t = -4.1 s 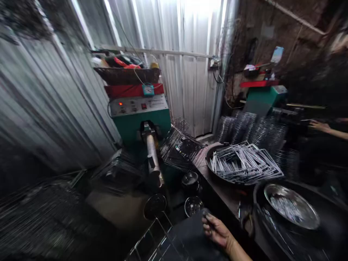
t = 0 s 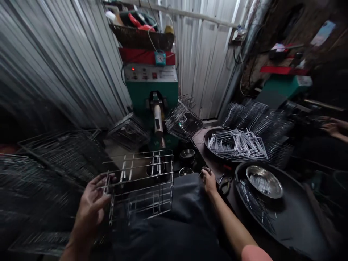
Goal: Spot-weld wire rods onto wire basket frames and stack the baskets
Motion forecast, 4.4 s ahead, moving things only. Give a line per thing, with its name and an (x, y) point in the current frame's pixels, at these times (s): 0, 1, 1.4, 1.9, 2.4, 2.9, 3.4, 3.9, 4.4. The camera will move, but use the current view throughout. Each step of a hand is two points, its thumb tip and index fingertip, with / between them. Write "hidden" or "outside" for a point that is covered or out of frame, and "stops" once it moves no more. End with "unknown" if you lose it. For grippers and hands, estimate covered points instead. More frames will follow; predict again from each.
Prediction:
rectangular wire basket: (140, 187) (145, 170) (144, 169) (144, 167) (145, 167) (145, 165) (144, 160) (147, 161) (149, 159)
bunch of short wire rods: (204, 171) (168, 162) (165, 165) (164, 165) (165, 167) (164, 157) (163, 156) (165, 154) (185, 176)
left hand: (116, 188)/(108, 174) (158, 171)/(158, 155) (155, 168)/(155, 153) (153, 168)/(155, 153) (154, 169)/(157, 153) (155, 161)/(156, 147) (154, 159)/(157, 145) (157, 155)/(157, 142) (157, 150)/(155, 140)
right hand: (202, 170)/(202, 169) (164, 165)/(165, 165) (162, 168)/(158, 164) (162, 167)/(158, 166) (164, 168)/(159, 166) (163, 160)/(160, 159) (164, 158)/(159, 157) (163, 156)/(161, 151) (183, 177)/(182, 178)

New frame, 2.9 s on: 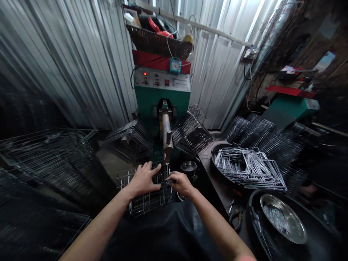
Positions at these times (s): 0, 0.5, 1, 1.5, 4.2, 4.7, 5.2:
rectangular wire basket: (145, 190) (144, 183) (148, 183) (149, 179) hidden hidden hidden
bunch of short wire rods: (169, 181) (167, 179) (171, 176) (190, 204) (271, 224) (261, 229) (267, 223)
left hand: (158, 184)/(160, 165) (157, 181)/(162, 162) (160, 176)/(161, 159) (160, 169)/(159, 155) unknown
right hand: (168, 184)/(164, 182) (169, 181)/(163, 179) (168, 178)/(166, 172) (187, 205)/(186, 206) (267, 226)/(269, 226) (259, 233)/(260, 233) (265, 222)/(260, 219)

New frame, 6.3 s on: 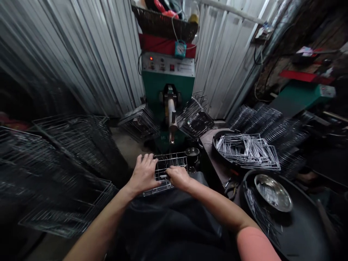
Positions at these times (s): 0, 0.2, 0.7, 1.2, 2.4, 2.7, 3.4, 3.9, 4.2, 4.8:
rectangular wire basket: (165, 173) (166, 167) (174, 160) (174, 159) (175, 156) (173, 155) (172, 149) (170, 148) (170, 149) (169, 163)
bunch of short wire rods: (166, 175) (167, 173) (174, 164) (172, 164) (199, 154) (184, 151) (183, 141) (200, 165) (204, 173) (206, 177)
left hand: (159, 180)/(157, 160) (160, 174)/(159, 155) (168, 166)/(168, 150) (167, 163)/(167, 148) (169, 157)/(168, 144) (168, 154)/(167, 141) (169, 147)/(166, 137) (162, 146)/(150, 132) (161, 150)/(153, 140) (163, 166)/(158, 147)
right hand: (170, 176)/(167, 176) (169, 176)/(164, 170) (176, 167)/(171, 165) (174, 164)/(172, 164) (193, 158)/(190, 151) (183, 153)/(181, 151) (182, 144)/(180, 144) (198, 163)/(198, 162) (202, 167)/(203, 168) (206, 172)/(205, 173)

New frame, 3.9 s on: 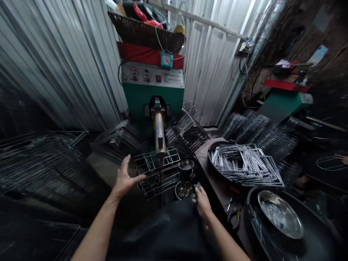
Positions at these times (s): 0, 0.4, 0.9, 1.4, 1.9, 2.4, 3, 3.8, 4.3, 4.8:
rectangular wire basket: (159, 172) (158, 173) (157, 198) (135, 202) (135, 202) (137, 198) (137, 193) (141, 187) (146, 182) (146, 183)
bunch of short wire rods: (197, 188) (202, 198) (205, 205) (200, 216) (166, 194) (166, 194) (163, 186) (164, 174) (185, 210) (188, 202)
left hand: (148, 172)/(133, 154) (147, 176)/(137, 163) (149, 206)/(141, 177) (149, 204)/(148, 177) (155, 204)/(158, 178) (154, 197)/(156, 174) (152, 190)/(156, 168) (155, 179)/(156, 160) (157, 173)/(154, 157) (159, 170)/(155, 156)
right hand: (194, 185)/(194, 185) (199, 191)/(200, 191) (204, 199)/(203, 199) (196, 213)/(193, 211) (164, 196)/(160, 196) (161, 196)/(158, 194) (160, 189)/(157, 188) (160, 175)/(158, 175) (184, 207)/(181, 206) (186, 203)/(183, 204)

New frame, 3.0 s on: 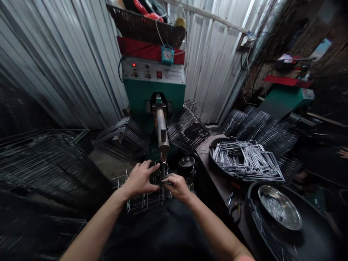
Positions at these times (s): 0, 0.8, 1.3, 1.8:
rectangular wire basket: (141, 188) (144, 183) (149, 178) (149, 179)
bunch of short wire rods: (166, 182) (167, 170) (187, 206) (190, 198)
left hand: (155, 186)/(159, 165) (158, 175)/(158, 157) (160, 169)/(157, 154) (161, 166)/(158, 153)
right hand: (163, 185)/(160, 184) (163, 171)/(161, 171) (186, 203)/(183, 202) (189, 199)/(186, 200)

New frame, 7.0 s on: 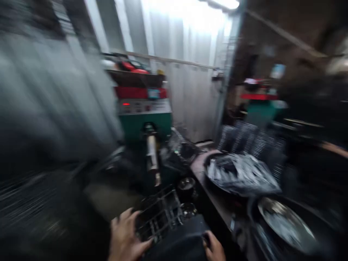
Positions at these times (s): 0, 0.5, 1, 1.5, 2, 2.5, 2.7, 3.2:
rectangular wire basket: (159, 215) (154, 211) (154, 219) (153, 214) (155, 213) (154, 213) (154, 211) (153, 204)
bunch of short wire rods: (206, 241) (199, 241) (188, 242) (162, 218) (159, 216) (156, 218) (155, 216) (154, 206)
left hand: (147, 233)/(139, 214) (148, 243)/(137, 212) (141, 249)/(134, 214) (148, 228)/(145, 203) (150, 225)/(148, 202) (147, 221)/(146, 200) (146, 219)/(146, 198) (146, 208)/(146, 190)

